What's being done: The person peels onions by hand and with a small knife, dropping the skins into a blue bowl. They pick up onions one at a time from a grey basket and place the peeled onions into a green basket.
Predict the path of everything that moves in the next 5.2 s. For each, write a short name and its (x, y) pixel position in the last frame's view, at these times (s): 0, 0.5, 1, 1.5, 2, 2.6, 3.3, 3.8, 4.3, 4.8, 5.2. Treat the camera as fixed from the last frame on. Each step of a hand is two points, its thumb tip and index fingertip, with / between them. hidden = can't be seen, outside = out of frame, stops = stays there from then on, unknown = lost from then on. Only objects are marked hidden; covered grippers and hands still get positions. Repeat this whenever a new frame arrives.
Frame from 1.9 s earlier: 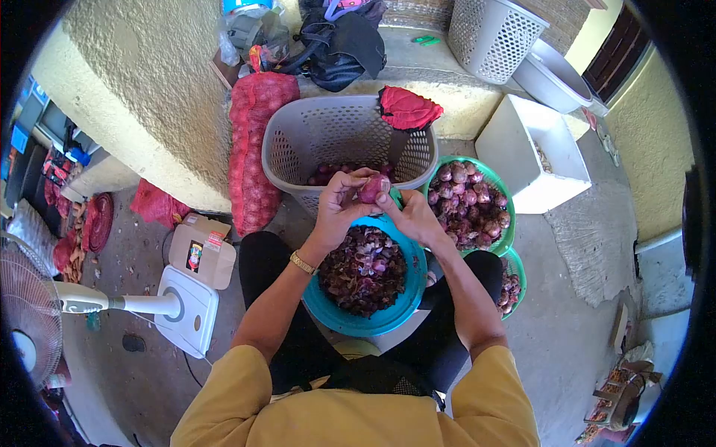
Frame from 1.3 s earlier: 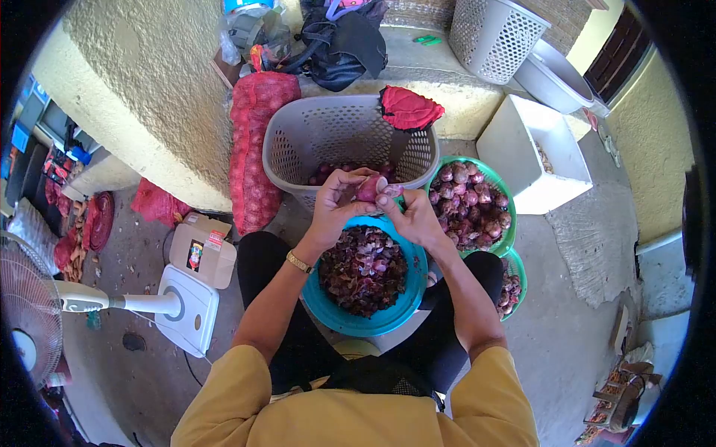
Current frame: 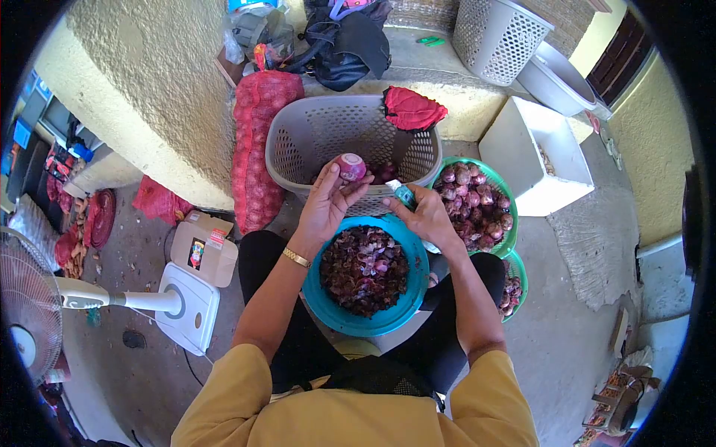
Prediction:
peeled red onion: (350, 168) (347, 174) (348, 172) (353, 171) (355, 171) (360, 179) (369, 186) stops
left hand: (333, 166)/(348, 159) (335, 165)/(349, 156) (318, 162)/(349, 151) (340, 172)/(355, 155) (337, 160)/(366, 167) (338, 159)/(376, 179) (351, 166)/(386, 183) (352, 165)/(386, 185) (354, 167)/(382, 179) (355, 168)/(379, 191) (354, 170)/(384, 183)
right hand: (386, 202)/(397, 199) (385, 200)/(398, 197) (388, 198)/(402, 196) (400, 185)/(407, 185) (411, 176)/(401, 187) (394, 187)/(395, 181) (374, 209)/(406, 194) (377, 204)/(407, 192) (374, 204)/(404, 193) stops

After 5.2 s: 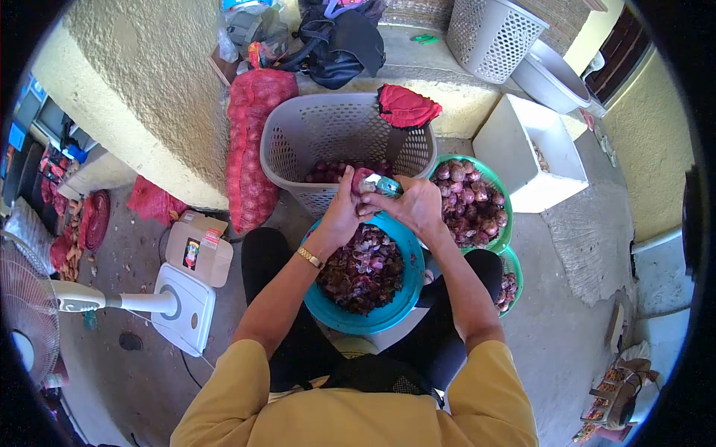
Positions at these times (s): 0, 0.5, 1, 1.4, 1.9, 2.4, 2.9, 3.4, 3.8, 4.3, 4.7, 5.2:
peeled red onion: (364, 182) (359, 180) (361, 181) (363, 184) (363, 184) (363, 184) (365, 189) (358, 181) (349, 177) (352, 174) (362, 182) (364, 188)
small green-handled knife: (387, 186) (386, 183) (386, 183) (387, 185) (387, 189) (394, 185) (389, 191) (401, 181) (407, 173) (397, 177) (389, 186) (387, 189)
left hand: (350, 168)/(380, 180) (343, 169)/(366, 186) (347, 169)/(368, 188) (356, 171)/(374, 190) (346, 174)/(372, 194) (340, 161)/(378, 172) (356, 164)/(373, 188) (345, 159)/(368, 181) (332, 155)/(362, 172) (330, 151)/(362, 167) (342, 155)/(369, 169) (353, 163)/(374, 179)
right hand: (366, 202)/(396, 194) (366, 197)/(399, 195) (364, 200)/(399, 192) (370, 201)/(397, 193) (370, 202)/(390, 193) (374, 203)/(398, 191) (371, 207)/(391, 193) (393, 190)/(397, 181) (407, 181)/(394, 174) (395, 183)/(386, 181) (368, 205)/(388, 193) (365, 209)/(392, 195)

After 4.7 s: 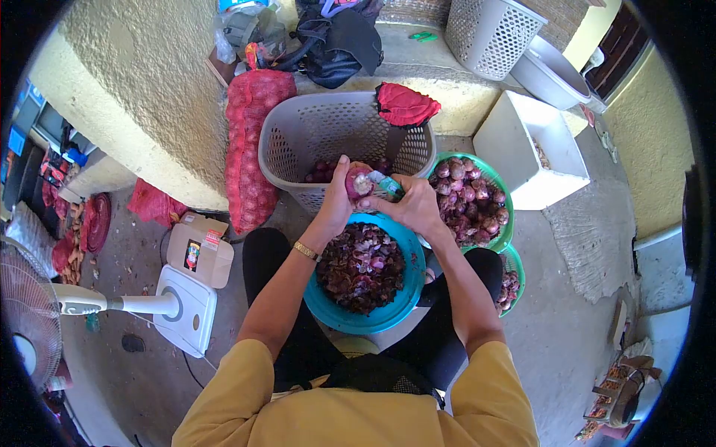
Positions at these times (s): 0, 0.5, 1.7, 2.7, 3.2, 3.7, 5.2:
small green-handled knife: (387, 186) (385, 189) (378, 195) (386, 190) (377, 193) (374, 196) hidden
left hand: (339, 155)/(366, 169) (350, 162)/(371, 178) (336, 170)/(361, 175) (338, 165)/(367, 174) (328, 170)/(357, 175) (328, 172)/(354, 174) (329, 178)/(347, 172)
right hand: (365, 205)/(386, 193) (362, 209)/(390, 194) (356, 204)/(371, 189) (368, 195)/(389, 200) (356, 200)/(370, 189) (356, 199)/(366, 190) (358, 189)/(358, 204)

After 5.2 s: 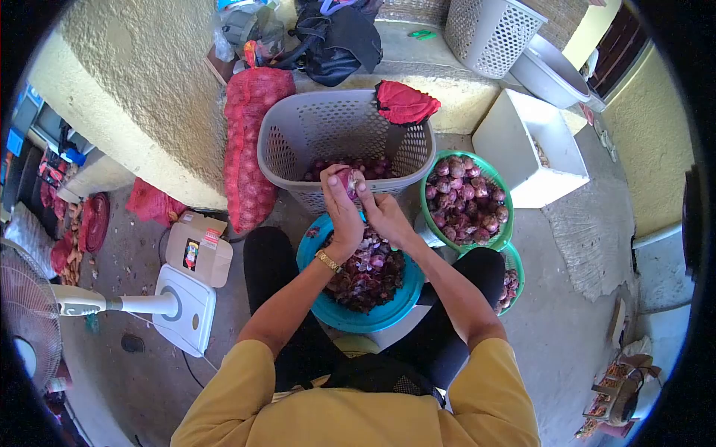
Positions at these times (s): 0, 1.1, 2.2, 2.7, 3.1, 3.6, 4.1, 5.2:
peeled red onion: (350, 182) (344, 171) (367, 193) (366, 193) (367, 198) (366, 196) (365, 192) (353, 182)
small green-handled knife: hidden (393, 191) (392, 188) (392, 187) (389, 191) (389, 193) (386, 193) (389, 218)
left hand: (329, 176)/(347, 170) (354, 177)/(347, 159) (350, 168)/(384, 188) (354, 163)/(373, 194) (363, 175)/(373, 208) (358, 169)/(378, 199) (358, 165)/(371, 201) (338, 156)/(368, 186)
right hand: (358, 187)/(358, 202) (377, 201)/(389, 196) (370, 217)/(398, 191) (368, 216)/(402, 191) (366, 220)/(398, 195) (368, 216)/(396, 192) (366, 215)/(386, 190) (375, 231)/(391, 217)

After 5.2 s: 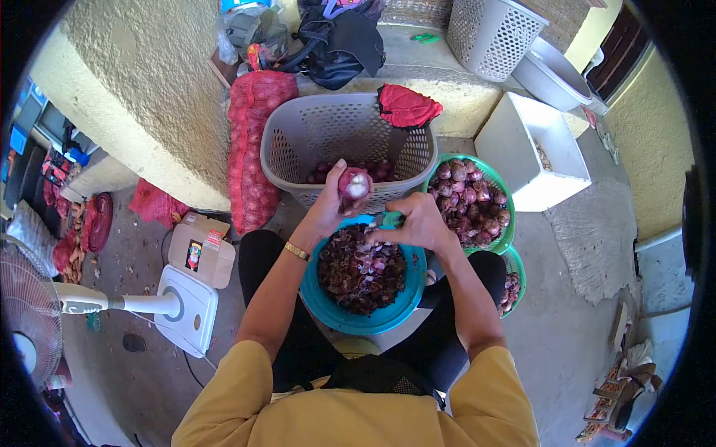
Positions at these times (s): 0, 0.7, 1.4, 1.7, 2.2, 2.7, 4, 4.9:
peeled red onion: (355, 184) (349, 173) (338, 167) (344, 170) hidden hidden hidden hidden
small green-handled knife: (390, 220) (388, 247) (381, 258) (384, 257) (382, 258) (377, 251) stops
left hand: (340, 159)/(369, 188) (359, 187)/(353, 160) (333, 159)/(333, 158) (340, 160)/(342, 162) (334, 159)/(343, 163) (328, 165)/(333, 164) unknown
right hand: (376, 233)/(392, 220) (395, 264)/(392, 242) (393, 270)/(387, 252) (390, 270)/(391, 252) (389, 270)/(392, 252) (382, 266)/(387, 246) stops

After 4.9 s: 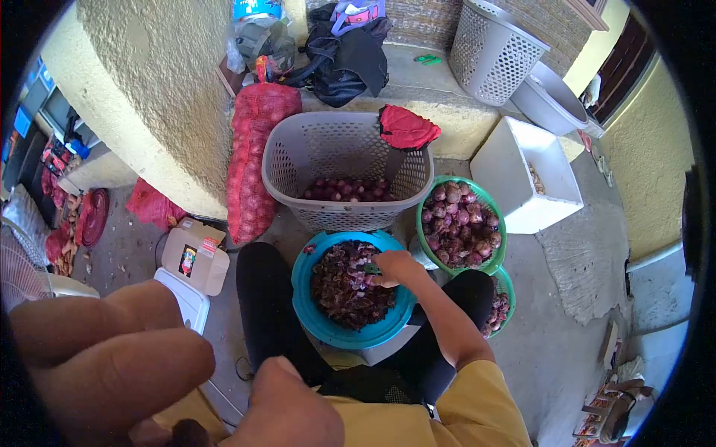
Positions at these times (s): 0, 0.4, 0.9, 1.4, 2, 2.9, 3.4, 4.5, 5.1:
small green-handled knife: (370, 268) (371, 269) (395, 253) (479, 207) (558, 298) (500, 236) (501, 234) (459, 220) (412, 225)
unpeeled red onion: hidden hidden hidden hidden hidden hidden hidden (433, 229) (354, 209)
right hand: (374, 282)/(381, 264) (374, 284)/(381, 265) (392, 269)/(399, 250) (471, 215)/(478, 197) (563, 276)/(557, 281) (487, 235)/(504, 230) (493, 237)/(509, 228) (428, 241)/(448, 206) (408, 214)/(403, 218)

